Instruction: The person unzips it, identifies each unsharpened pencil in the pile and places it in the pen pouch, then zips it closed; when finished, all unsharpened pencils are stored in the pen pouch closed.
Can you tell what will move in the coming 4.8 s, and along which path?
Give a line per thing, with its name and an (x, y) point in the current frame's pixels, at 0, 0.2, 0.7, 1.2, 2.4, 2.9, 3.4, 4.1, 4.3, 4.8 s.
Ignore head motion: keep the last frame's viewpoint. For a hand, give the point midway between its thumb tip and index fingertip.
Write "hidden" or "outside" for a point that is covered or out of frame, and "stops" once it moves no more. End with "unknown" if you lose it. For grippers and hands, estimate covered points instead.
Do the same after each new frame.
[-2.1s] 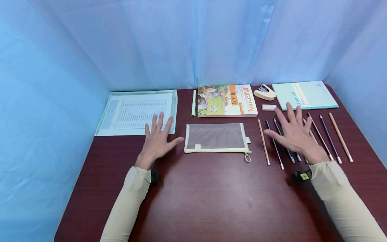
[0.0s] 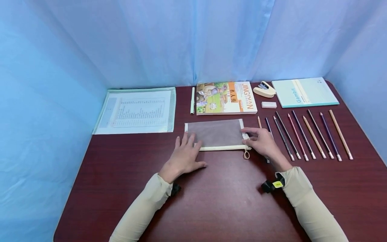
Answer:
left hand: (209, 152) (227, 157) (252, 162) (249, 154) (218, 148) (199, 148) (181, 148) (201, 148) (205, 148) (205, 144)

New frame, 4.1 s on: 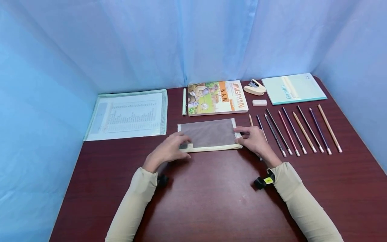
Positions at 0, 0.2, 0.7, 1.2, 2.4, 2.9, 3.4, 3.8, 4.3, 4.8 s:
mesh zipper pen pouch: (208, 135) (208, 135) (208, 134) (203, 138) (192, 147) (194, 145) (194, 145) (195, 145) stops
unsharpened tan pencil: (330, 128) (330, 128) (330, 128) (330, 128) hidden (332, 128) (308, 129) (285, 130) (236, 144) (212, 142)
left hand: (194, 149) (198, 149) (198, 145) (198, 151) (202, 152) (204, 150) (206, 150) (207, 148) stops
right hand: (237, 135) (238, 135) (236, 134) (273, 123) unknown

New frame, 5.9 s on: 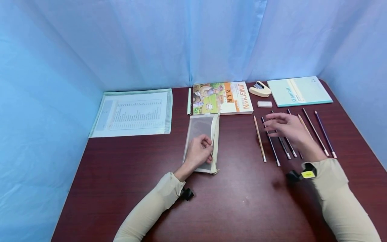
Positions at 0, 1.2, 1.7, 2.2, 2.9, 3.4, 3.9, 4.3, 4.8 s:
unsharpened black pencil: (316, 132) (315, 131) (319, 130) (300, 131) (256, 139) (224, 143) (213, 140) hidden hidden
right hand: (268, 120) (317, 124) (317, 122) (301, 122) (256, 129) (225, 134) (216, 132) (219, 131) (266, 120)

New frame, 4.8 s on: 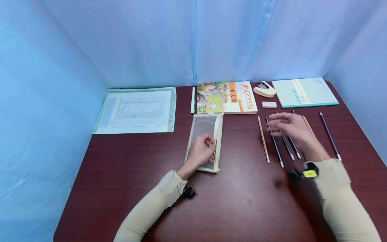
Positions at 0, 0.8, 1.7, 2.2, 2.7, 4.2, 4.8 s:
unsharpened blue pencil: (304, 134) (304, 134) (306, 128) (291, 128) (258, 136) hidden hidden
right hand: (271, 120) (307, 128) (305, 126) (292, 125) (258, 132) (228, 139) (248, 132)

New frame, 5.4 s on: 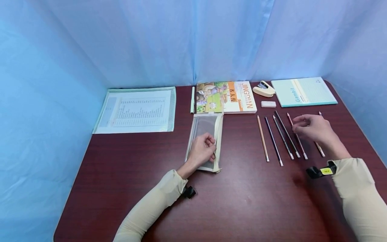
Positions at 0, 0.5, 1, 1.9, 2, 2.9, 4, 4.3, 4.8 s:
unsharpened black pencil: (287, 134) (287, 134) (291, 131) (241, 140) (235, 142) (217, 140) hidden hidden hidden
right hand: (293, 125) (289, 129) (290, 128) (242, 134) (237, 136) (221, 133) (274, 133) (275, 138) (277, 143)

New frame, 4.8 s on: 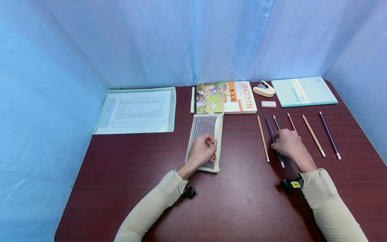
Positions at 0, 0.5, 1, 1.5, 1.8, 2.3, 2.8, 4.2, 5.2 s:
mesh zipper pen pouch: (204, 143) (204, 142) (204, 142) (204, 142) (204, 143) (205, 143) (205, 143) (208, 146) (212, 132)
unsharpened blue pencil: (275, 143) (278, 133) (252, 137) (225, 142) (219, 141) hidden hidden hidden hidden
left hand: (217, 145) (217, 145) (217, 145) (217, 144) (218, 144) (217, 145) (218, 146) (208, 175) (191, 140)
right hand: (278, 143) (278, 131) (255, 132) (227, 137) (222, 135) (225, 131) (232, 116) (237, 127) (247, 138)

